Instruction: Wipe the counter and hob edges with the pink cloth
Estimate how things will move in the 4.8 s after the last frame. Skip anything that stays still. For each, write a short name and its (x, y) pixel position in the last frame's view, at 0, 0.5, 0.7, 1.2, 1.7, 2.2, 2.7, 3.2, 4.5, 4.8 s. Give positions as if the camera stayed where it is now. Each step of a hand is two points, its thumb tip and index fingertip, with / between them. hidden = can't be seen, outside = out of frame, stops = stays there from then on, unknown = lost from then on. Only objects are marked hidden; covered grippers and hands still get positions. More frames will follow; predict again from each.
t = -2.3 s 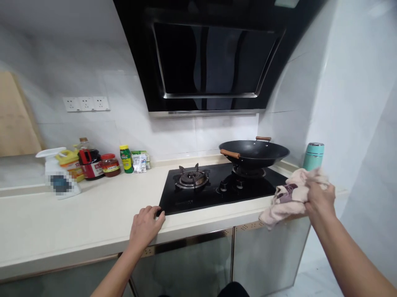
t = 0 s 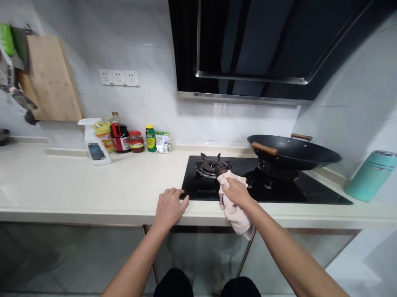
pink cloth: (234, 204) (195, 211) (201, 212) (253, 215) (224, 214) (212, 220) (277, 223) (208, 223) (183, 218) (212, 216)
left hand: (186, 196)/(184, 194) (183, 190)/(180, 185) (181, 190)/(181, 187) (183, 193)/(182, 194) (187, 191)/(184, 193) (181, 190)/(181, 192) (185, 192)/(183, 195) (186, 193)/(183, 196) (179, 191)/(179, 195) (181, 191)/(180, 195)
right hand: (223, 185)/(225, 183) (182, 196)/(180, 192) (187, 193)/(186, 188) (248, 201)/(243, 193) (214, 199)/(214, 193) (211, 212)/(209, 202) (274, 202)/(276, 198) (206, 206)/(206, 203) (180, 214)/(178, 193) (219, 202)/(215, 194)

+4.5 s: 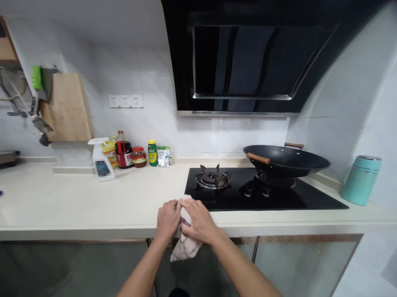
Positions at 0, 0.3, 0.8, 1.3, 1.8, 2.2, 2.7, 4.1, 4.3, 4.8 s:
pink cloth: (186, 229) (214, 226) (275, 222) (212, 227) (274, 222) (263, 223) (283, 223) (229, 252) (232, 248) (242, 227)
right hand: (183, 225)/(180, 205) (219, 212)/(216, 204) (283, 209)/(283, 206) (214, 219)/(214, 213) (282, 210)/(280, 205) (268, 215)/(265, 210) (292, 213)/(290, 208) (234, 246)/(234, 233) (246, 224)/(241, 214) (242, 207)/(243, 203)

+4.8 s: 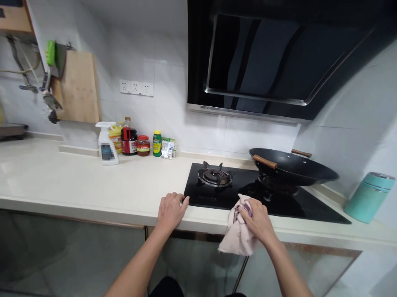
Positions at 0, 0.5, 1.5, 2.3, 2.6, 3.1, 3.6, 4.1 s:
pink cloth: (239, 228) (199, 227) (221, 199) (215, 205) (222, 207) (191, 200) (179, 203) (192, 211)
left hand: (186, 198)/(183, 201) (186, 199)/(183, 201) (186, 199)/(184, 202) (223, 207)/(220, 199) (241, 221)/(235, 201) (189, 200)/(187, 192) (181, 203)/(177, 199) (201, 213)/(192, 206)
right hand: (242, 208)/(243, 205) (195, 211)/(195, 204) (219, 190)/(213, 185) (232, 200)/(224, 204) (239, 195)/(229, 201) (230, 201)/(224, 204) (227, 204)/(223, 207) (227, 208)/(225, 208)

